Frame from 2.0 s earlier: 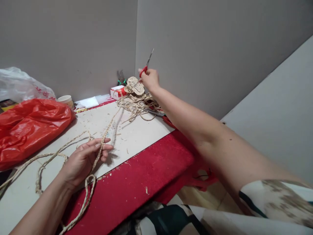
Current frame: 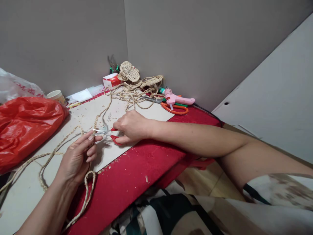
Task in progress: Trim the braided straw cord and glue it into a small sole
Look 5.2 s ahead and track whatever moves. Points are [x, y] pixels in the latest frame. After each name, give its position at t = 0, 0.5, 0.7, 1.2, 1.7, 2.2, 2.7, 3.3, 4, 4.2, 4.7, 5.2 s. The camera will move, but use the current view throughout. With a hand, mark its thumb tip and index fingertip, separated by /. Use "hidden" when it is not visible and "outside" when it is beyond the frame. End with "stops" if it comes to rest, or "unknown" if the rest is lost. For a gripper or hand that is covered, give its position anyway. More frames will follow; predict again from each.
small red-handled scissors: [109, 133] [109, 133] [109, 133] [108, 132] [109, 126] [115, 110] [112, 115] [122, 101] [126, 96] [129, 94] [120, 107] [124, 102]
long braided straw cord: [94, 129] [95, 130] [96, 129] [95, 127] [96, 128] [110, 134] [109, 134] [115, 136] [121, 138] [119, 138] [122, 138] [123, 137]
left hand: [97, 138]/[96, 133] [99, 138]/[96, 134] [100, 139]/[96, 135] [97, 138]/[94, 134] [99, 138]/[96, 132] [108, 144]/[105, 138] [112, 145]/[109, 142] [118, 149]/[115, 149] [121, 152]/[114, 155] [117, 150]/[111, 152] [125, 150]/[122, 141] [127, 147]/[119, 141]
right hand: [115, 140]/[119, 129] [114, 138]/[120, 132] [115, 138]/[120, 133] [114, 136]/[120, 132] [113, 130]/[121, 131] [107, 115]/[113, 120] [103, 124]/[109, 127] [112, 100]/[118, 110] [124, 86]/[122, 99] [129, 83]/[126, 96] [120, 96]/[116, 110] [123, 90]/[119, 105]

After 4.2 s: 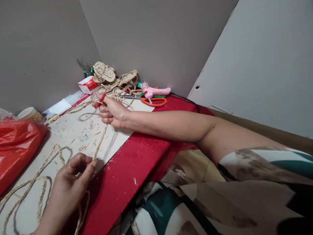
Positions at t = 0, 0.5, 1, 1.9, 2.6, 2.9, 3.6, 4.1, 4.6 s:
small red-handled scissors: [99, 101] [93, 118] [95, 111] [97, 101] [100, 146] [100, 147] [99, 144] [99, 145] [98, 147]
long braided straw cord: [97, 150] [102, 150] [101, 148] [90, 149] [83, 148] [83, 149] [82, 150] stops
left hand: [98, 164]/[93, 167] [107, 161]/[105, 151] [107, 157]/[100, 152] [90, 161]/[89, 153] [85, 157]/[83, 151] [87, 157]/[83, 154] [85, 156]/[80, 154] [85, 155]/[80, 153] [84, 154]/[79, 152]
right hand: [97, 90]/[97, 105] [89, 106]/[87, 123] [91, 100]/[88, 117] [91, 109]/[101, 110] [108, 149]/[111, 139] [109, 148]/[111, 138] [109, 143]/[111, 137] [107, 145]/[112, 139] [107, 149]/[110, 138]

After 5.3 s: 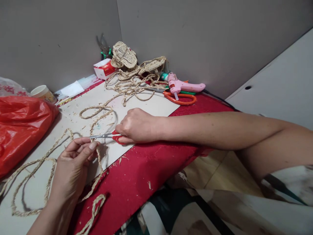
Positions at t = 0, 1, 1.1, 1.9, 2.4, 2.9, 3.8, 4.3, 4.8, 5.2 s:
small red-handled scissors: [109, 136] [110, 133] [109, 134] [110, 132] [108, 105] [103, 112] [112, 100] [111, 136] stops
long braided straw cord: [91, 138] [89, 138] [89, 139] [91, 141] [103, 140] [119, 141] [97, 138] [92, 141] stops
left hand: [97, 145]/[90, 140] [96, 144]/[88, 141] [95, 144]/[87, 143] [96, 146]/[88, 146] [107, 152]/[98, 148] [114, 158]/[107, 142] [100, 151]/[97, 143] [95, 149]/[91, 140] [97, 146]/[92, 140] [95, 145]/[91, 138]
right hand: [119, 138]/[124, 132] [118, 136]/[123, 131] [117, 139]/[123, 131] [118, 135]/[125, 133] [104, 114]/[111, 118] [106, 123]/[117, 125] [113, 114]/[123, 116] [119, 140]/[122, 126] [121, 134]/[126, 129] [120, 139]/[125, 128]

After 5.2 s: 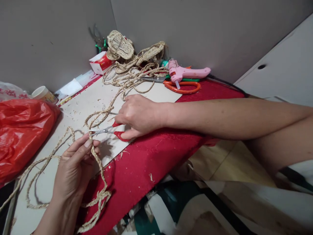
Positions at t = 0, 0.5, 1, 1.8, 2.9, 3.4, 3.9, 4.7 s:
small red-handled scissors: [111, 131] [109, 129] [110, 130] [112, 131] [100, 96] [114, 69] [96, 100] [113, 65]
long braided straw cord: [91, 136] [93, 137] [94, 137] [98, 136] [99, 134] [70, 128] [90, 125] [83, 131]
left hand: [94, 142]/[90, 135] [97, 143]/[91, 137] [100, 142]/[93, 137] [101, 142]/[95, 136] [92, 147]/[86, 145] [59, 141]/[54, 143] unknown
right hand: [119, 134]/[124, 123] [119, 134]/[125, 122] [120, 133]/[127, 126] [120, 135]/[127, 128] [103, 107]/[115, 108] [105, 80]/[126, 85] [94, 115]/[113, 117] [107, 76]/[128, 82]

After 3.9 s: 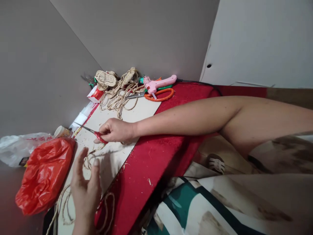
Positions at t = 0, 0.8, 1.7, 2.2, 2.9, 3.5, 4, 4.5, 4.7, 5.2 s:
small red-handled scissors: [94, 133] [101, 106] [105, 108] [107, 157] [109, 153] [110, 152] [112, 153] [113, 153] [113, 153] [99, 129]
long braided straw cord: [94, 151] [91, 157] [98, 155] [89, 160] [92, 158] [95, 157] [100, 157] [100, 156] [100, 157] [106, 155]
right hand: [95, 144]/[109, 141] [99, 113]/[114, 112] [104, 113]/[112, 112] [115, 160]/[122, 149] [117, 156]/[121, 143] [118, 152]/[122, 144] [119, 155]/[121, 145] [118, 156]/[121, 144] [118, 156]/[122, 146] [96, 141]/[111, 138]

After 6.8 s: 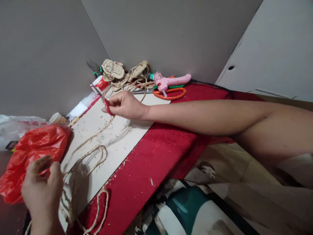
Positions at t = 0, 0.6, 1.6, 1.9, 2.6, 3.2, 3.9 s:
small red-handled scissors: [105, 100] [104, 98] [85, 77] [86, 90] [97, 96] [80, 96] [109, 155]
long braided straw cord: [81, 146] [93, 146] [85, 156] [91, 152] [99, 155] [83, 154] [86, 161]
left hand: [55, 166]/[50, 161] [82, 162]/[87, 166] [72, 170]/[86, 171] [84, 164]/[89, 161] [91, 167]/[97, 164] [83, 166]/[84, 164] [86, 167]/[88, 166]
right hand: [104, 109]/[118, 111] [106, 108]/[113, 111] [83, 82]/[97, 87] [87, 95]/[94, 97] [98, 99]/[103, 99] [80, 102]/[91, 104] [116, 157]/[118, 151]

